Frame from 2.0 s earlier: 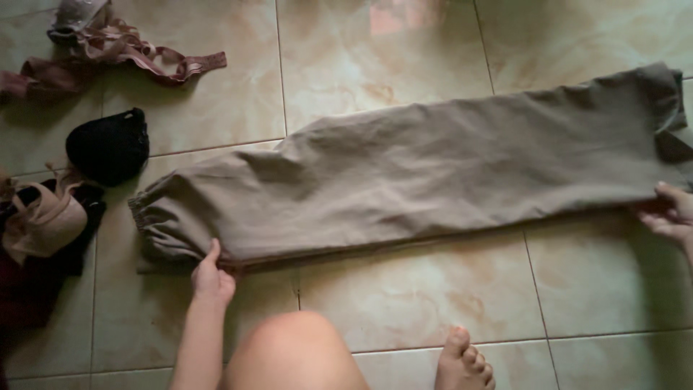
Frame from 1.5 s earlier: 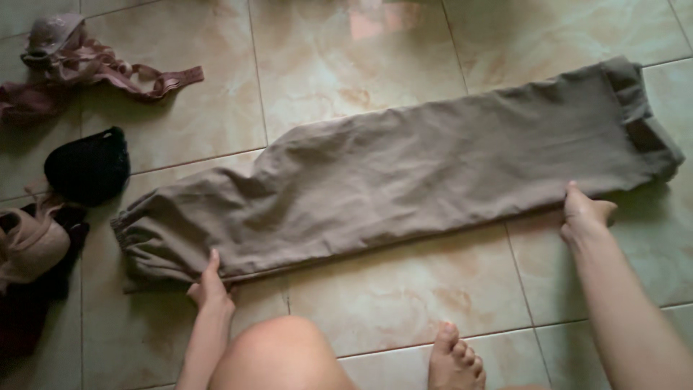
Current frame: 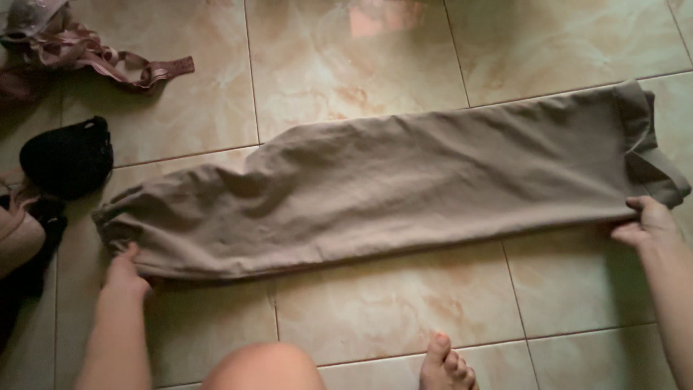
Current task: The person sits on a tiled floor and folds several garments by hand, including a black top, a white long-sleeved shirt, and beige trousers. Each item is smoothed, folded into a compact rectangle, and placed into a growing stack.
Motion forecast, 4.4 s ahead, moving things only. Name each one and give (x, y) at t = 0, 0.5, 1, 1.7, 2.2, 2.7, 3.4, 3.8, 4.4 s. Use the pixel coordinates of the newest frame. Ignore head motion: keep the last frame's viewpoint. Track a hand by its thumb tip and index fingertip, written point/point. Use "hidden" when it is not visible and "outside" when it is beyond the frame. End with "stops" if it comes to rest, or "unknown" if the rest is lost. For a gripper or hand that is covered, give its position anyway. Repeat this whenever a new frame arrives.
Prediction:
beige trousers: (390, 186) (383, 179) (363, 191) (306, 208) (293, 214) (358, 201) (389, 194) (384, 187) (374, 95)
left hand: (129, 239)/(132, 244) (143, 255)/(145, 266) (132, 271)/(138, 262) (135, 283)/(140, 268) (119, 277)/(126, 256) (401, 277)/(401, 215) (324, 211)/(311, 180) (324, 210)/(292, 194) (295, 92)/(294, 89)
right hand: (624, 189)/(615, 189) (659, 176)/(637, 189) (539, 161)/(554, 136) (357, 262)/(351, 253) (358, 282)/(343, 265) (480, 148)/(410, 160) (476, 173)/(477, 157) (463, 180)/(491, 182) (459, 85)/(464, 80)

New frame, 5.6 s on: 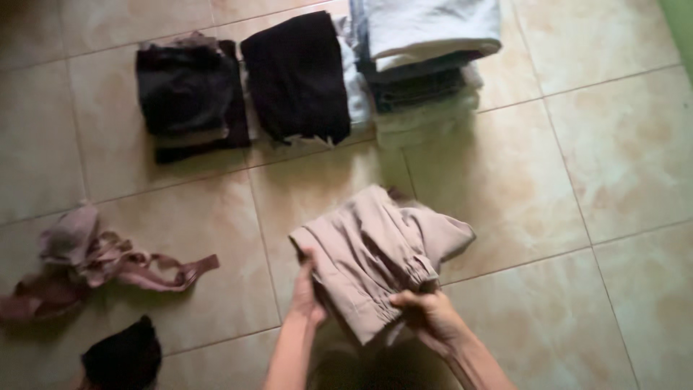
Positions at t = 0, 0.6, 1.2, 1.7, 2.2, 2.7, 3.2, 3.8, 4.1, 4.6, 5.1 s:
beige trousers: (377, 258) (362, 258) (354, 218) (328, 76) stops
left hand: (314, 252)/(342, 250) (324, 251)/(320, 239) (291, 196)/(308, 194) (256, 91)/(231, 113) (267, 226)/(280, 229) (277, 250)/(291, 249) (253, 374)/(275, 355) outside outside outside outside
right hand: (396, 297)/(388, 271) (402, 249)/(393, 250) (361, 190)/(358, 187) (348, 131)/(345, 137) (363, 217)/(360, 219) (349, 253)/(345, 255) (366, 338)/(346, 337) outside outside outside outside

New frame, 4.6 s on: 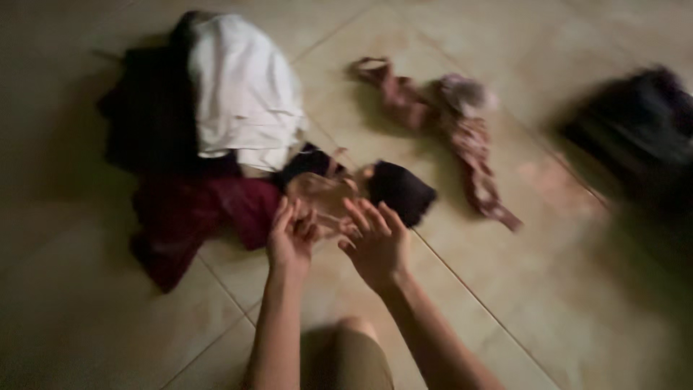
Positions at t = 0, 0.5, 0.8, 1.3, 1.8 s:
white shirt: (245, 92) (216, 95) (229, 87) (472, 229) outside
left hand: (287, 206)/(284, 196) (233, 118)/(229, 131) (253, 99)/(260, 101) (501, 277)/(505, 283) outside
right hand: (383, 205)/(362, 201) (334, 154)/(315, 156) (357, 171)/(340, 174) (554, 263)/(512, 244) outside

